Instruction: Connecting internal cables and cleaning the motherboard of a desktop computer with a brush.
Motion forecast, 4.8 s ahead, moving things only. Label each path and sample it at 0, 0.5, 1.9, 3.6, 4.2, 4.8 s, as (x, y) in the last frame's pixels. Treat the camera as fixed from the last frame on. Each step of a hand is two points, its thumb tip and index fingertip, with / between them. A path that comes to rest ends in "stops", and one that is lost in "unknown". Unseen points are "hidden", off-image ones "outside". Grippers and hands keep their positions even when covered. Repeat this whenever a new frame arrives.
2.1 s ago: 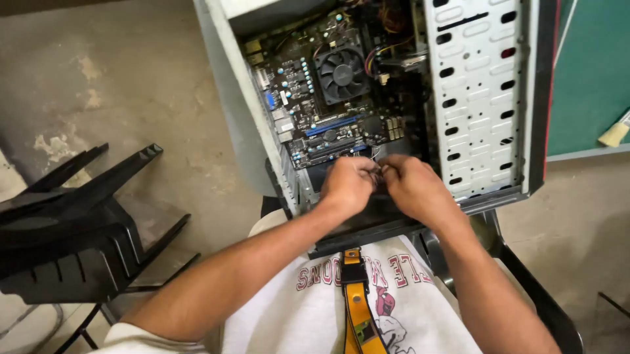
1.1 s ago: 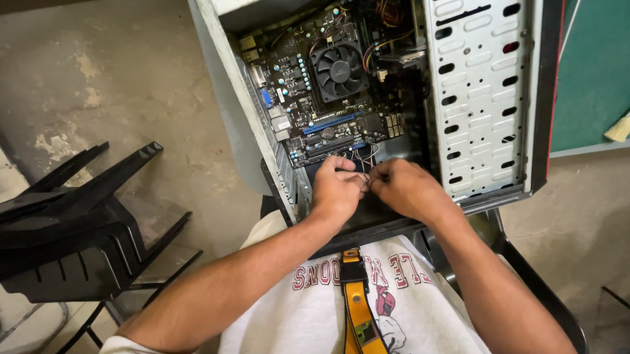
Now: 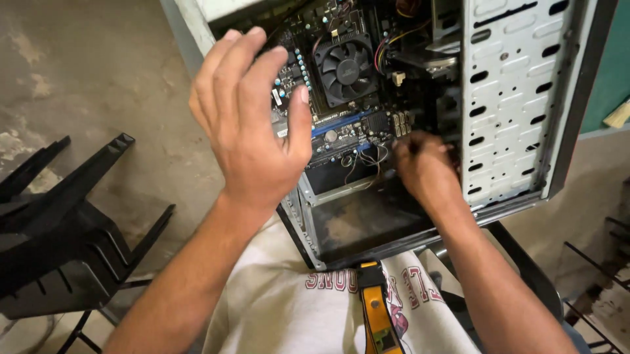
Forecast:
left hand: (295, 85)/(282, 55) (290, 85)/(292, 65) (279, 92)/(292, 72) (284, 89)/(299, 77) (275, 90)/(298, 76) (274, 95)/(294, 75)
right hand: (401, 147)/(396, 148) (394, 154)/(389, 153) (387, 155)/(383, 151) (403, 163)/(412, 164) (397, 153)/(393, 153) (395, 148)/(412, 155)

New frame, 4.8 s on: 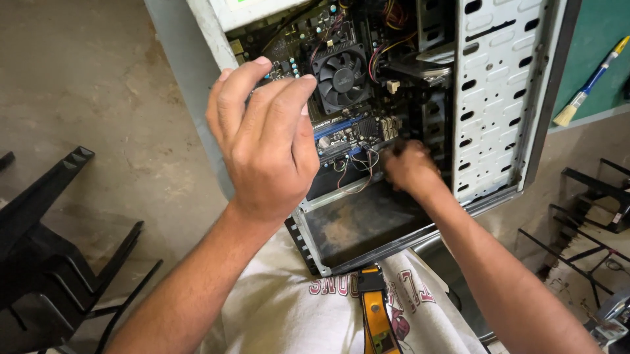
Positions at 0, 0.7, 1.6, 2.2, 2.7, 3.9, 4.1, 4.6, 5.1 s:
left hand: (292, 106)/(312, 86) (296, 100)/(311, 86) (297, 100)/(312, 85) (295, 103)/(312, 83) (292, 106)/(314, 82) (306, 109)/(319, 86) (337, 121)/(340, 122) (387, 106)/(384, 114) (378, 116)/(374, 117)
right hand: (381, 151)/(396, 158) (380, 154)/(374, 166) (383, 155)/(376, 152) (379, 154)/(375, 153) (383, 155)/(372, 153) (386, 167)/(395, 138) (484, 185)/(468, 170) (531, 149)/(524, 142) (516, 153)/(517, 151)

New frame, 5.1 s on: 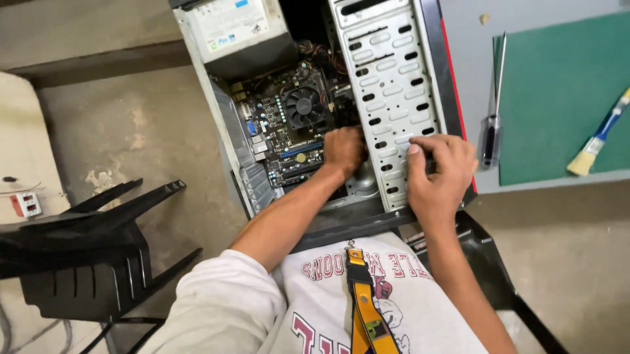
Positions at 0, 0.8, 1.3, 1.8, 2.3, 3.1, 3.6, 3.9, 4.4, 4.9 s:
left hand: (363, 149)/(361, 150) (364, 128)/(367, 129) (370, 138)/(364, 137) (366, 128)/(370, 135) (345, 177)/(337, 182) (332, 209)/(318, 217) (325, 187)/(326, 189) (323, 196)/(327, 203) (327, 182)/(330, 191) (347, 202)/(338, 204)
right hand: (415, 146)/(413, 142) (418, 147)/(415, 143) (416, 148)/(414, 143) (403, 150)/(403, 146) (408, 154)/(408, 150) (408, 153)/(409, 149) (409, 154)/(410, 150) (409, 154)/(409, 150) (411, 154)/(410, 150) (413, 156)/(409, 151)

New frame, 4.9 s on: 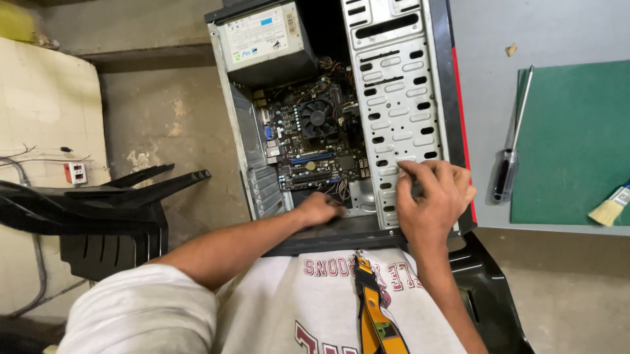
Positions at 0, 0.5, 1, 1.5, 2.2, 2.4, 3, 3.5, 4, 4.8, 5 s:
left hand: (347, 211)/(339, 211) (342, 201)/(322, 210) (327, 195)/(328, 197) (323, 193)/(327, 196) (325, 192)/(323, 198) (327, 194)/(323, 194) (330, 194)/(327, 193) (325, 191)/(324, 193) (336, 198)/(332, 201) (320, 188)/(323, 188) (324, 191)/(327, 190)

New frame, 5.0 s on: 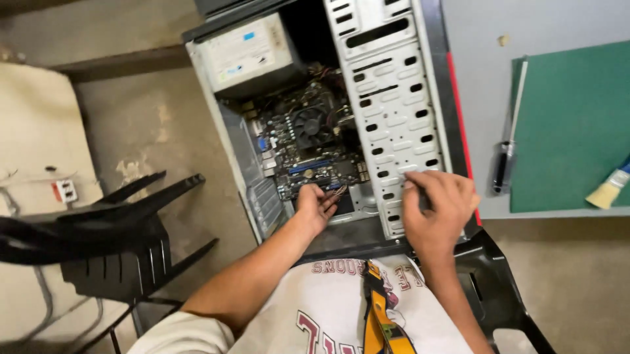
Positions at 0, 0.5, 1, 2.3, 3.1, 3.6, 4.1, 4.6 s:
open desktop computer case: (339, 120) (339, 120) (339, 120) (339, 120) (339, 120) (339, 120) (339, 132) (338, 143)
left hand: (323, 194)/(326, 191) (329, 202)/(331, 207) (329, 186)/(333, 195) (323, 183)/(316, 189) (304, 167)/(313, 189) (321, 184)/(314, 194) unknown
right hand: (411, 182)/(405, 176) (413, 180)/(407, 174) (414, 182)/(407, 175) (416, 181)/(406, 176) (416, 181)/(405, 176) (418, 183)/(410, 174) (319, 235)/(318, 217) (377, 206)/(379, 194)

